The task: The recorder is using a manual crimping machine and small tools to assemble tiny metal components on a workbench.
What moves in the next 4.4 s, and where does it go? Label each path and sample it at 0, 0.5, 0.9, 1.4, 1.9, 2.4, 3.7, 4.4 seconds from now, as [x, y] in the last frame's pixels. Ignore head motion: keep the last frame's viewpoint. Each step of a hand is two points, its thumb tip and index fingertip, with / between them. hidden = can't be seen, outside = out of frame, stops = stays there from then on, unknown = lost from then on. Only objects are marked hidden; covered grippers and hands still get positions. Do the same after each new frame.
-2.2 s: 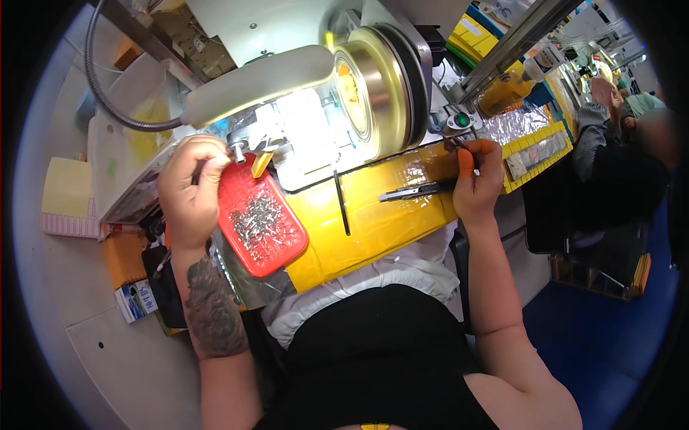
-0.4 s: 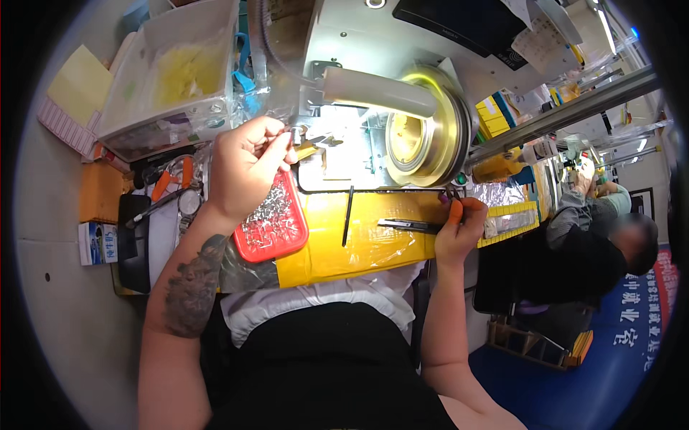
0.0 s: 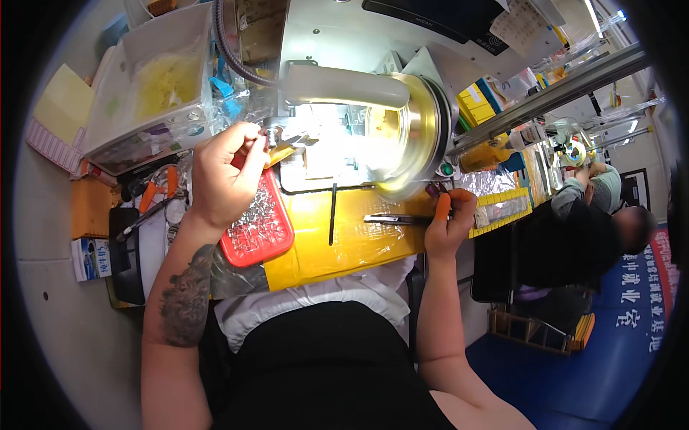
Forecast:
small metal snips: [445, 189] [441, 191] [441, 192] [442, 190] [421, 198] [420, 191] [322, 176] [322, 176]
left hand: [264, 141]/[264, 142] [262, 140]/[263, 137] [262, 141]/[263, 140] [263, 139]/[265, 137] [244, 146]/[250, 148] [231, 139]/[232, 149] [233, 111]/[255, 108] [232, 109]/[253, 109]
right hand: [446, 195]/[450, 195] [441, 195]/[446, 191] [440, 197]/[444, 192] [439, 197]/[444, 191] [427, 203]/[433, 196] [425, 198]/[432, 193] [342, 146]/[320, 174] [340, 142]/[324, 170]

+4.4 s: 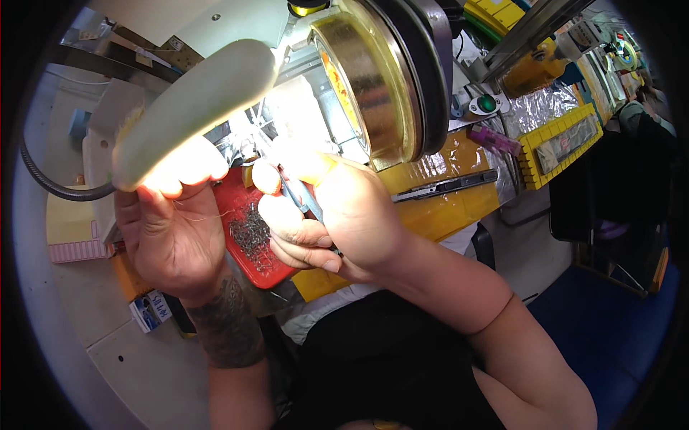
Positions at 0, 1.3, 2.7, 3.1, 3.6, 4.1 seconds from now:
small metal snips: [293, 188] [452, 164] [458, 151] stops
thin wire strand: hidden hidden hidden [277, 191] [297, 198] [275, 163]
left hand: [137, 197]/[158, 177] [102, 140]/[103, 131] [268, 105]/outside [267, 194]/[243, 161] [281, 199]/[269, 198] [250, 180]/[244, 168]
right hand: [290, 141]/[278, 191] [440, 189]/[451, 156] [269, 131]/[262, 131] [291, 184]/[290, 183] [303, 178]/[307, 167] [586, 41]/[602, 44]

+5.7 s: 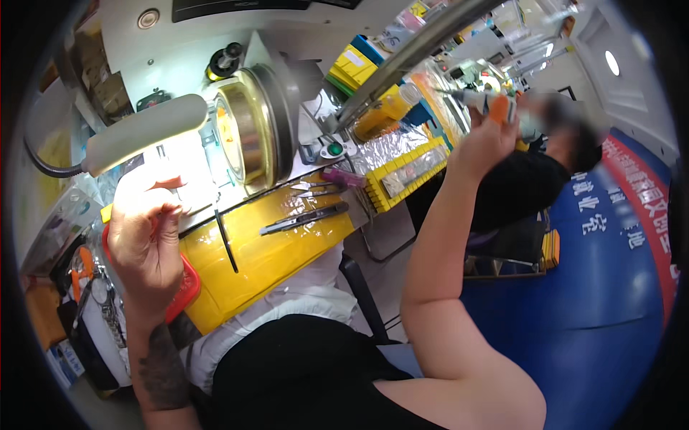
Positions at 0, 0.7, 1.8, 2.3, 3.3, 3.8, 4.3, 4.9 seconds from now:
black utility knife: [306, 218] [306, 216] [262, 247] [258, 249] [309, 223] hidden hidden [309, 208]
small white glue bottle: [482, 102] hidden [421, 86] stops
thin wire strand: [185, 200] [189, 209] [194, 208] [194, 208] [196, 210] [204, 205] [210, 214] hidden
left hand: [171, 209]/[171, 204] [172, 205]/[172, 199] [174, 206]/[176, 205] [178, 205]/[178, 205] [177, 210]/[176, 207] [180, 209]/[177, 203] [189, 222]/[184, 209] [177, 174]/[168, 169]
right hand: [493, 98]/[500, 92] [339, 220]/[338, 200] [250, 242]/[247, 221] [243, 247]/[248, 217] [331, 225]/[319, 205] [234, 188]/[249, 180] [229, 209]/[245, 196] [305, 130]/[316, 112]

